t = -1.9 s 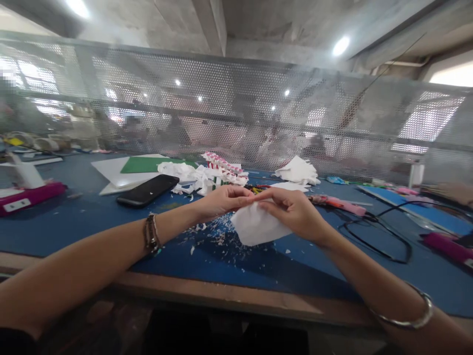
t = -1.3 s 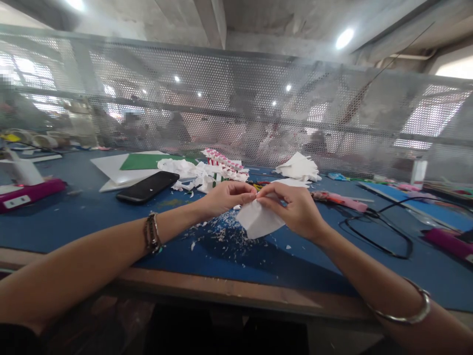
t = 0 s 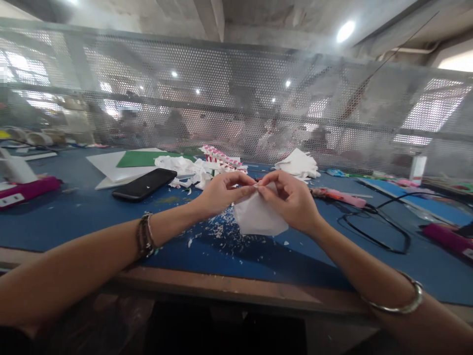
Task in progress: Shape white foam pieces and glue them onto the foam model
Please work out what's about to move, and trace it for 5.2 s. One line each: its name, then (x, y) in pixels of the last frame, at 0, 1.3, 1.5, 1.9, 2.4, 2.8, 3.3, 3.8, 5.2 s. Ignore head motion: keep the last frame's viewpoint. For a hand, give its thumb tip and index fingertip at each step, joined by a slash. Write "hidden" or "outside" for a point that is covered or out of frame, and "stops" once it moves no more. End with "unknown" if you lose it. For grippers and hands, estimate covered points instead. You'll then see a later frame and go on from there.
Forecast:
thin white foam sheet: (259, 214) (261, 227) (259, 224) (258, 218) (247, 216) (255, 222) (258, 232) (251, 216) (255, 219)
left hand: (256, 189)/(255, 189) (258, 188)/(252, 188) (258, 186)/(257, 187) (258, 188)/(257, 187) (252, 183)/(254, 184) (258, 185)/(261, 187) (258, 187)/(261, 186) (251, 179)/(252, 180) (255, 186)/(254, 192)
right hand: (259, 189)/(260, 188) (258, 186)/(261, 190) (260, 184)/(265, 188) (261, 187)/(262, 188) (256, 191)/(258, 180) (263, 185)/(248, 181) (249, 202)/(252, 207) (273, 179)/(266, 180) (257, 193)/(252, 189)

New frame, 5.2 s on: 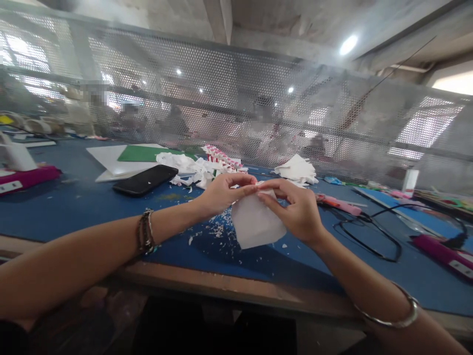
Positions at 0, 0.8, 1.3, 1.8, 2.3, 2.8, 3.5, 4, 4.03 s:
thin white foam sheet: (256, 221) (261, 222) (261, 222) (261, 226) (259, 219) (252, 216) (258, 216) (256, 213) (254, 212)
left hand: (258, 188)/(257, 194) (258, 192)/(257, 196) (257, 196)/(257, 198) (262, 197)/(260, 196) (261, 190)/(262, 193) (262, 189)/(257, 186) (266, 196)/(269, 195) (260, 187)/(259, 188) (260, 186)/(259, 187)
right hand: (260, 196)/(255, 191) (264, 194)/(258, 195) (262, 195)/(262, 197) (260, 192)/(263, 197) (268, 190)/(271, 193) (266, 193)/(266, 194) (266, 195)/(268, 198) (265, 198)/(265, 183) (261, 201)/(261, 189)

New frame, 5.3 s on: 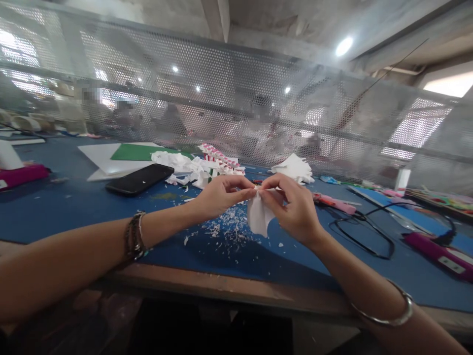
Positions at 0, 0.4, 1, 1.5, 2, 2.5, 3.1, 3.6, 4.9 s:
right hand: (261, 192)/(262, 194) (260, 195)/(264, 199) (264, 193)/(266, 192) (258, 192)/(259, 190) (259, 192)/(258, 192) (259, 198)/(248, 195) (260, 197)/(254, 200) (260, 192)/(260, 196) (262, 187)/(261, 191)

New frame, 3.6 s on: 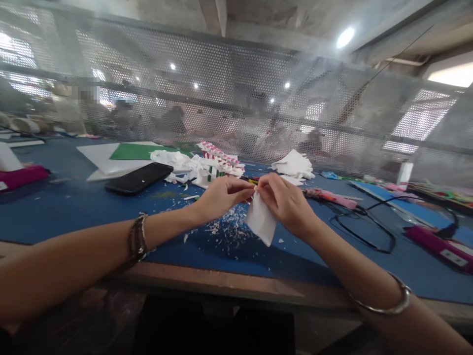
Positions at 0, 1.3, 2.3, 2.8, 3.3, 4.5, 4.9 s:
thin white foam sheet: (261, 217) (251, 209) (252, 202) (252, 205) (247, 209) (248, 206) (249, 204)
left hand: (256, 193)/(262, 195) (253, 189)/(256, 190) (255, 187)/(254, 189) (257, 187)/(257, 190) (253, 189)/(257, 189) (256, 192)/(258, 188) (255, 193)/(261, 190)

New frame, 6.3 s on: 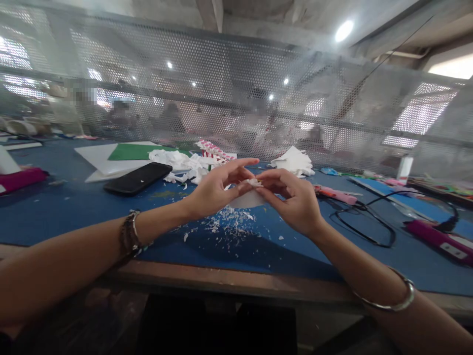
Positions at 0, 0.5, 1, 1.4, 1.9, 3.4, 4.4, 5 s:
thin white foam sheet: (248, 197) (248, 197) (251, 199) (252, 199) (255, 205) (249, 205) stops
left hand: (254, 187)/(262, 169) (255, 187)/(255, 183) (256, 186)/(261, 183) (255, 186)/(251, 169) (261, 195)/(256, 202) (256, 186)/(262, 184) (257, 186)/(262, 184) (254, 185)/(257, 186)
right hand: (258, 191)/(256, 182) (261, 186)/(258, 189) (262, 186)/(261, 190) (261, 184)/(263, 187) (261, 188)/(263, 191) (263, 184)/(265, 187) (259, 187)/(259, 188) (257, 192)/(256, 180)

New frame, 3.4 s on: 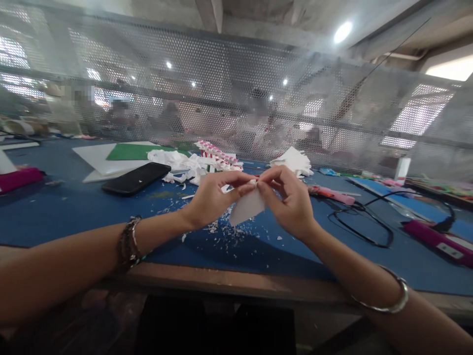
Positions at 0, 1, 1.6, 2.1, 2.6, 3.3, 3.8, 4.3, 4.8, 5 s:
thin white foam sheet: (248, 205) (246, 204) (248, 202) (245, 206) (247, 209) (246, 203) (244, 199) (245, 197) (251, 187) (251, 186)
left hand: (255, 186)/(260, 184) (255, 186)/(261, 184) (253, 185)/(256, 186) (249, 186)/(253, 187) (251, 188)/(256, 189) (249, 187)/(257, 186) (247, 186)/(257, 175) (250, 184)/(248, 185) (252, 192)/(259, 187) (249, 192)/(260, 187)
right hand: (261, 184)/(263, 187) (258, 187)/(258, 188) (256, 192)/(255, 180) (254, 193)/(245, 190) (255, 187)/(252, 190) (255, 186)/(256, 187) (255, 187)/(261, 185) (257, 186)/(259, 187) (256, 191)/(254, 194) (256, 191)/(251, 192)

